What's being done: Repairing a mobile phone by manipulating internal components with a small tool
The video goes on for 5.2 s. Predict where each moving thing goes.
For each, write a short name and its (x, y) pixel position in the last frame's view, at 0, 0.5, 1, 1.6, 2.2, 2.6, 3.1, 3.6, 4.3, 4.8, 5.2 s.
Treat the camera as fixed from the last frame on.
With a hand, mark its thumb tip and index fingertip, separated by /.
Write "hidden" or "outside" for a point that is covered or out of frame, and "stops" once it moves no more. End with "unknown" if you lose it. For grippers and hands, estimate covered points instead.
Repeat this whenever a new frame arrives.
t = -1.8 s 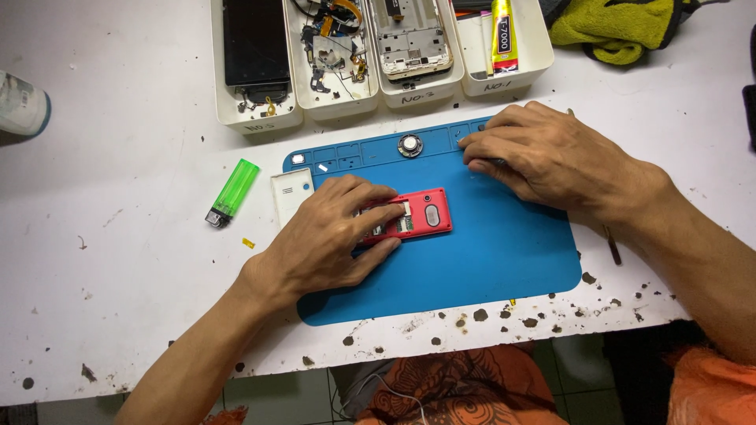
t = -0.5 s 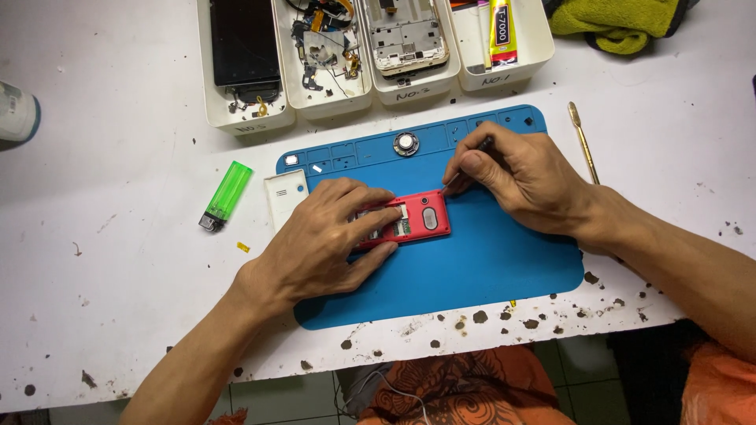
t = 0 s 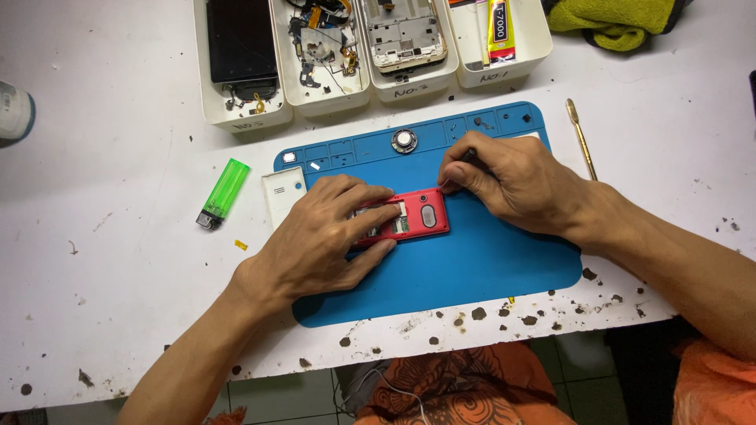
small dark screwdriver: (461, 164) (457, 170) (457, 171) (452, 167) (453, 165) (451, 174) (453, 174) (453, 172) (449, 176) stops
left hand: (395, 244)/(399, 207) (394, 243)/(398, 208) (394, 244)/(398, 207) (395, 244)/(399, 208) (396, 244)/(400, 207) (396, 244)/(400, 207) (394, 245)/(400, 208) (394, 245)/(398, 210) (375, 248)/(379, 197) stops
right hand: (450, 176)/(447, 170) (436, 194)/(435, 174) (439, 193)/(429, 166) (431, 191)/(444, 170) (438, 187)/(441, 167) (432, 196)/(437, 175) (433, 190)/(438, 182) (440, 186)/(421, 153) (439, 181)/(421, 155) (442, 185)/(422, 155) (441, 193)/(420, 153)

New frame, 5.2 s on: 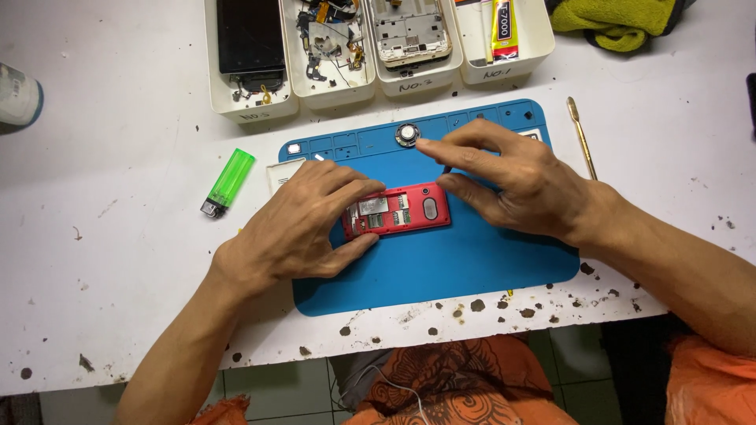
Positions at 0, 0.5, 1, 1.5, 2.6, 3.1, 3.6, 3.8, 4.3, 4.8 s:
right hand: (444, 184)/(424, 143) (447, 177)/(433, 139) (452, 179)/(440, 141) (450, 182)/(452, 162) (448, 184)/(447, 160) (449, 180)/(446, 160) (449, 184)/(446, 164) (452, 186)/(445, 163) (452, 188)/(447, 161) (451, 181)/(448, 154)

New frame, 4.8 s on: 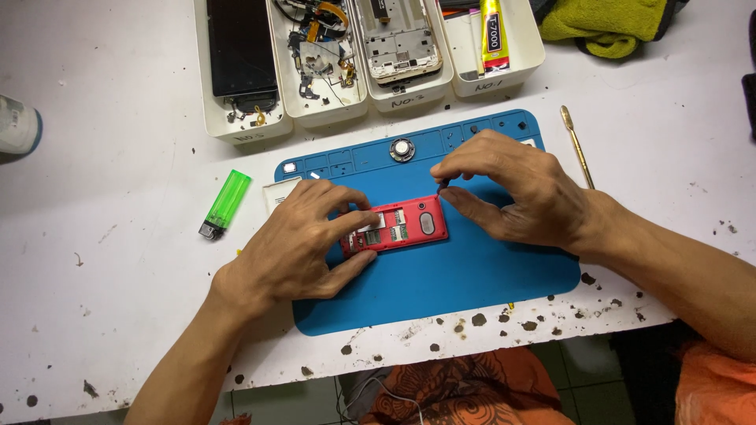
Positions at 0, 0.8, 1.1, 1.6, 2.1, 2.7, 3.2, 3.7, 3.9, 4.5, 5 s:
small dark screwdriver: (445, 183) (445, 186) (444, 184) (446, 187) (452, 181) (479, 128) (481, 141) (481, 141) (484, 138) (458, 201) (465, 223)
left hand: (376, 255)/(377, 219) (374, 254)/(378, 218) (374, 255)/(377, 219) (375, 254)/(378, 220) (374, 254)/(377, 218) (377, 255)/(379, 219) (378, 256)/(379, 217) (377, 256)/(380, 217) (376, 256)/(379, 217) (369, 257)/(374, 200) (371, 257)/(376, 192)
right hand: (444, 200)/(440, 174) (444, 204)/(436, 181) (443, 204)/(436, 177) (442, 211)/(434, 183) (447, 194)/(441, 173) (470, 139)/(472, 123) (464, 153)/(457, 138) (468, 153)/(457, 136) (469, 152)/(458, 134) (439, 248)/(424, 187) (433, 251)/(422, 202)

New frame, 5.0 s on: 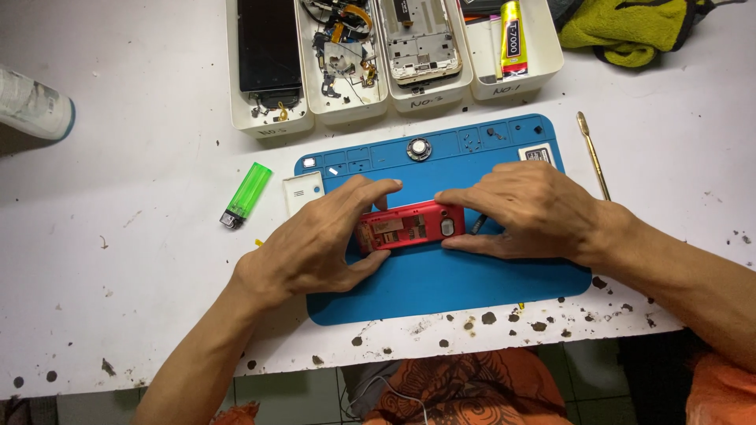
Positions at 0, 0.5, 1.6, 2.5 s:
small dark screwdriver: (481, 221) (489, 215) (492, 175) hidden
left hand: (388, 250)/(397, 186) (384, 255)/(399, 186) (385, 241)/(385, 221) (386, 235)/(391, 218)
right hand: (448, 248)/(440, 199) (454, 244)/(446, 191) (503, 182)/(471, 175) (474, 234)/(441, 190)

